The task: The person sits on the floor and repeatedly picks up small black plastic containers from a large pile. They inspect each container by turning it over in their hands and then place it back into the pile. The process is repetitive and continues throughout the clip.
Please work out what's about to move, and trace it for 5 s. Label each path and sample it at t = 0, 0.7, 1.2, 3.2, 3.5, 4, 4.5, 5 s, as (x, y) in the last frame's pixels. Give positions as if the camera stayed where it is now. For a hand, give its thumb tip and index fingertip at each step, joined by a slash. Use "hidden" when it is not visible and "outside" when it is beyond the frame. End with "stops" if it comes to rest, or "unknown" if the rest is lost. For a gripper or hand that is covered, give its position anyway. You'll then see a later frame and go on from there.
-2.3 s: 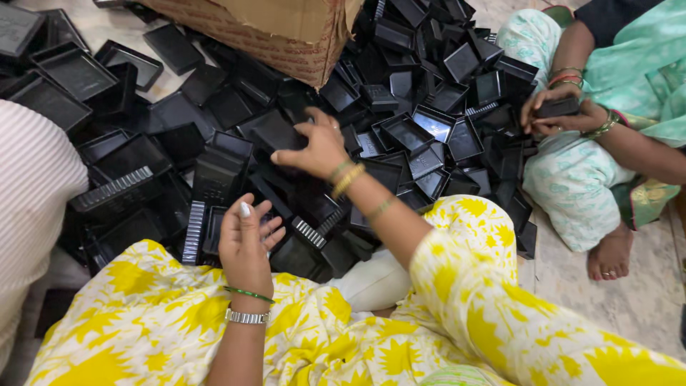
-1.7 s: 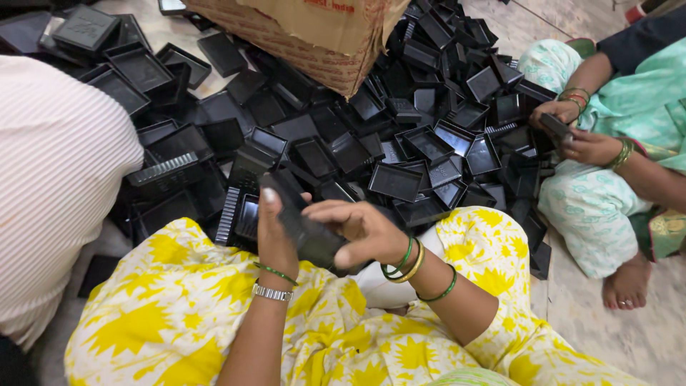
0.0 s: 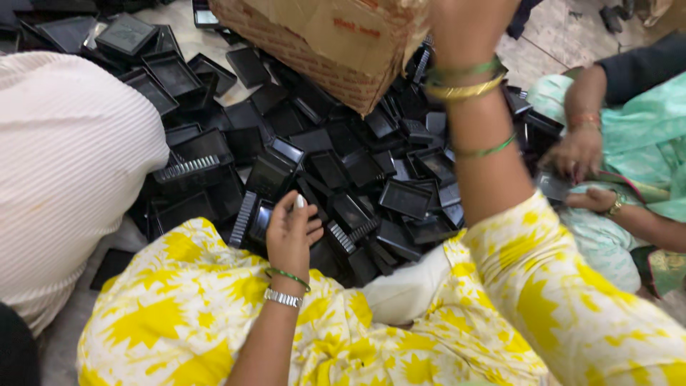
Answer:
black plastic container: hidden (313, 112) (291, 203) hidden hidden hidden hidden hidden
black plastic container: hidden hidden hidden hidden hidden (314, 215) (346, 163) hidden
left hand: (302, 206)/(299, 195) (288, 218)/(292, 210) (294, 220)/(287, 207) (276, 199)/(285, 191) (288, 207)/(295, 201) (301, 217)/(294, 216) (301, 217)/(274, 199) (297, 216)/(280, 203)

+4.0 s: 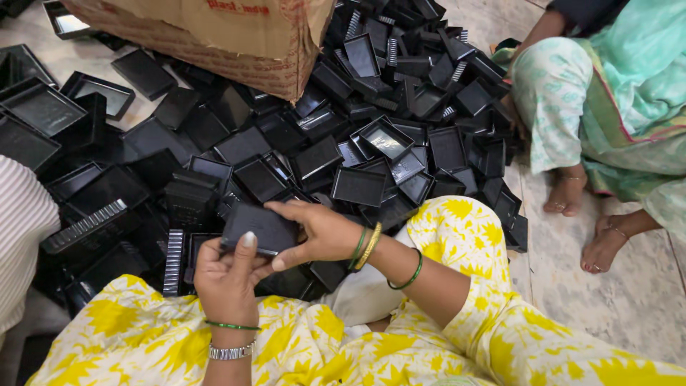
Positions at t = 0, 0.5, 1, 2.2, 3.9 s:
black plastic container: (260, 228) (291, 156) hidden hidden hidden
black plastic container: hidden hidden (223, 114) (245, 198) hidden
left hand: (245, 236)/(240, 235) (248, 233)/(216, 219) (246, 232)/(224, 222) (248, 223)/(238, 205) (178, 234)/(169, 215)
right hand: (282, 251)/(269, 205) (307, 178)/(304, 134) (230, 148)/(244, 111) (304, 186)/(282, 186) unknown

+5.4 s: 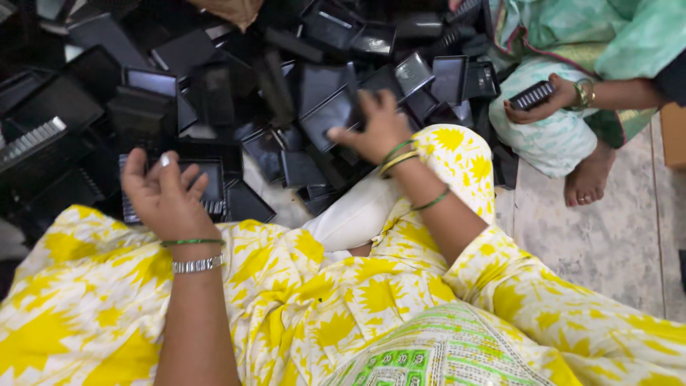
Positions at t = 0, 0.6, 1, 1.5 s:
left hand: (169, 160)/(140, 151) (228, 159)/(240, 155) (207, 158)/(216, 153) (174, 172)/(180, 166)
right hand: (337, 130)/(365, 92) (287, 166)/(289, 159) (285, 139)/(296, 94) (268, 211)/(244, 192)

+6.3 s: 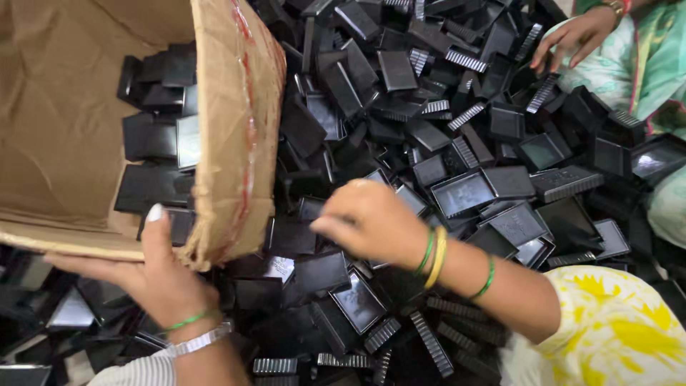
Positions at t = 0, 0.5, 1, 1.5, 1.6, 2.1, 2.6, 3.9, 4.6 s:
brown cardboard box: (134, 129) (167, 132) (187, 134) (180, 246) stops
black plastic container: hidden hidden (355, 210) (432, 385) outside outside outside hidden hidden
ribbed black plastic container: hidden hidden hidden hidden hidden (370, 309) outside hidden hidden
right hand: (306, 230)/(319, 225) (282, 143)/(287, 93) (370, 223)/(358, 208) (448, 379)/(433, 341) (420, 373)/(407, 345) (402, 327)/(404, 303) outside/(422, 378) (399, 231)/(386, 222) (355, 280)/(348, 264)

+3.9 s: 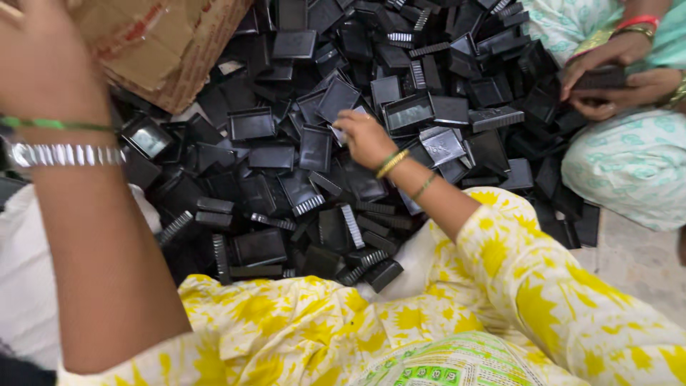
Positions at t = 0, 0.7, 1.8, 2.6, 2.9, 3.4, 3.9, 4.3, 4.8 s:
black plastic container: hidden (264, 225) (326, 246) hidden hidden hidden hidden hidden hidden
ribbed black plastic container: hidden hidden hidden (302, 122) (320, 93) (295, 183) (301, 191) stops
black plastic container: hidden hidden hidden hidden (274, 188) (278, 197) (285, 198) hidden hidden
left hand: (54, 10)/(47, 7) (222, 214)/(247, 196) (316, 246)/(303, 211) (265, 200)/(266, 188) (280, 195)/(283, 184) (287, 206)/(270, 167) (297, 209)/(274, 172) (300, 203)/(280, 174) (287, 202)/(275, 174)
right hand: (346, 137)/(336, 126) (299, 168)/(296, 154) (346, 267)/(336, 227) (308, 137)/(304, 120) (326, 114)/(327, 102) (311, 201)/(302, 169) (313, 200)/(300, 177) (297, 227)/(290, 178) (303, 217)/(292, 178)

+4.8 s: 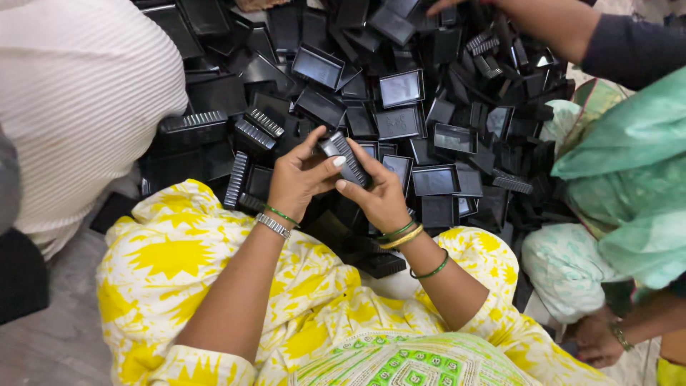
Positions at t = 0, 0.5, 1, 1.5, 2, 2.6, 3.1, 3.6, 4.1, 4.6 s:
black plastic container: hidden hidden hidden hidden (292, 139) (299, 148) (322, 152) hidden hidden hidden
ribbed black plastic container: hidden hidden hidden hidden hidden (337, 121) (335, 150) outside hidden hidden
left hand: (335, 161)/(325, 130) (336, 161)/(327, 136) (310, 141)/(303, 125) (308, 149)/(309, 141) (310, 151)/(314, 152) (283, 140)/(275, 120) (337, 161)/(320, 123) (293, 135)/(299, 129) (313, 154)/(312, 146) (293, 145)/(310, 138)
right hand: (343, 183)/(349, 142) (356, 178)/(350, 152) (353, 136)/(344, 125) (281, 73)/(290, 64) (321, 136)/(329, 140) (349, 130)/(358, 113) (342, 172)/(335, 142) outside (282, 82)/(254, 39) (338, 156)/(341, 151)

